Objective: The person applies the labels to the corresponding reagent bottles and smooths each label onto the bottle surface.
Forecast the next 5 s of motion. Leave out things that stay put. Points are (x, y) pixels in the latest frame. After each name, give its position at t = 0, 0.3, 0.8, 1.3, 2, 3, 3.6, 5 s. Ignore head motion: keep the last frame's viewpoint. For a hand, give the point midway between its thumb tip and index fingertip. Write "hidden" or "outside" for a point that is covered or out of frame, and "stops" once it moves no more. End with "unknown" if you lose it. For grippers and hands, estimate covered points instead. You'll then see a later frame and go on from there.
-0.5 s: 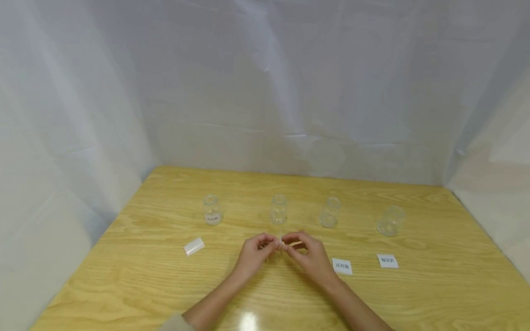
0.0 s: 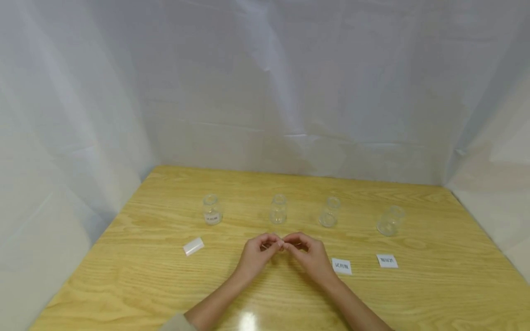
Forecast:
white printed label: (281, 243) (282, 243) (284, 241) (285, 241) (286, 239) (288, 237) stops
white label backing paper: hidden hidden (280, 238) (280, 238) (280, 237) (280, 240) (277, 240) (266, 238)
left hand: (275, 241) (275, 241) (273, 240) (271, 239) (270, 239) (266, 237) (261, 237) (253, 239)
right hand: (276, 240) (277, 240) (280, 239) (284, 237) (286, 234) (289, 232) stops

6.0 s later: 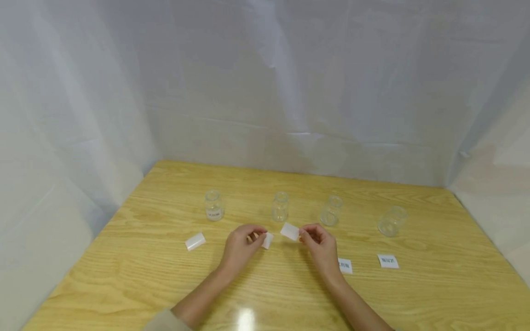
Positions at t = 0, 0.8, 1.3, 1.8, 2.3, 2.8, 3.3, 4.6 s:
white printed label: (290, 232) (289, 231) (289, 234) (287, 234) (288, 235) (288, 235) (287, 235) (281, 218)
left hand: (260, 233) (283, 238) (282, 237) (277, 235) (275, 234) (273, 232) (273, 230) (267, 215)
right hand: (292, 228) (288, 230) (284, 231) (287, 230) (287, 230) (288, 231) (288, 231) (281, 215)

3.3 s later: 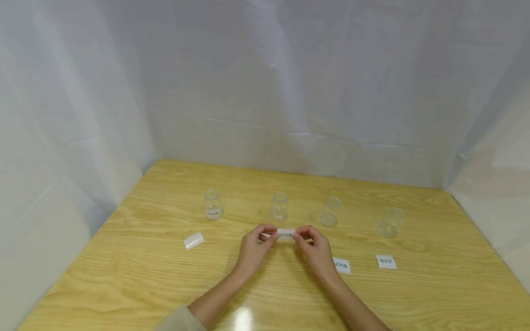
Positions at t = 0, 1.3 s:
white printed label: (286, 234) (279, 218)
left hand: (272, 230) (266, 215)
right hand: (287, 231) (280, 215)

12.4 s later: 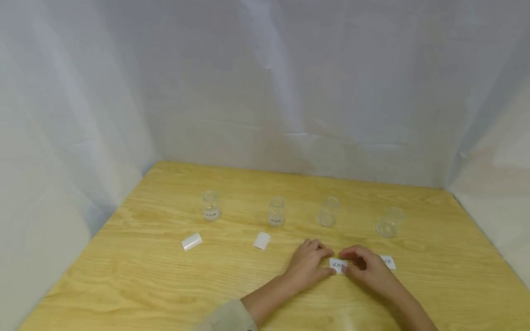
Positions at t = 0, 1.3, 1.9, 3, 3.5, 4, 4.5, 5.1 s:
white printed label: (339, 266) (338, 265) (338, 265) (339, 259) (344, 257) (346, 257) (339, 242) (337, 252)
left hand: (325, 259) (324, 259) (325, 262) (324, 253) (328, 253) (331, 256) (322, 244) (326, 248)
right hand: (330, 258) (330, 261) (330, 262) (334, 252) (338, 246) (338, 245) (338, 246) (328, 249)

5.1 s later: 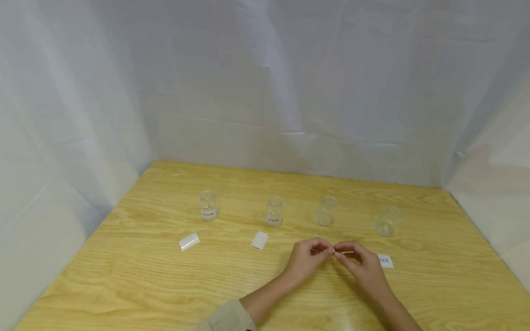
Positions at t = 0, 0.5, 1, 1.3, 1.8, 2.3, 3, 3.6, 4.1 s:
white printed label: (335, 251) (335, 253) (336, 249) (338, 248) (341, 243) (347, 238) (354, 234) stops
white label backing paper: hidden hidden (332, 246) (332, 243) (332, 246) (329, 240) (335, 265) stops
left hand: (324, 247) (326, 249) (323, 247) (320, 245) (316, 243) (310, 240) (315, 256) (316, 255) (329, 249)
right hand: (326, 248) (327, 249) (332, 246) (336, 243) (341, 240) (349, 238) (355, 235) stops

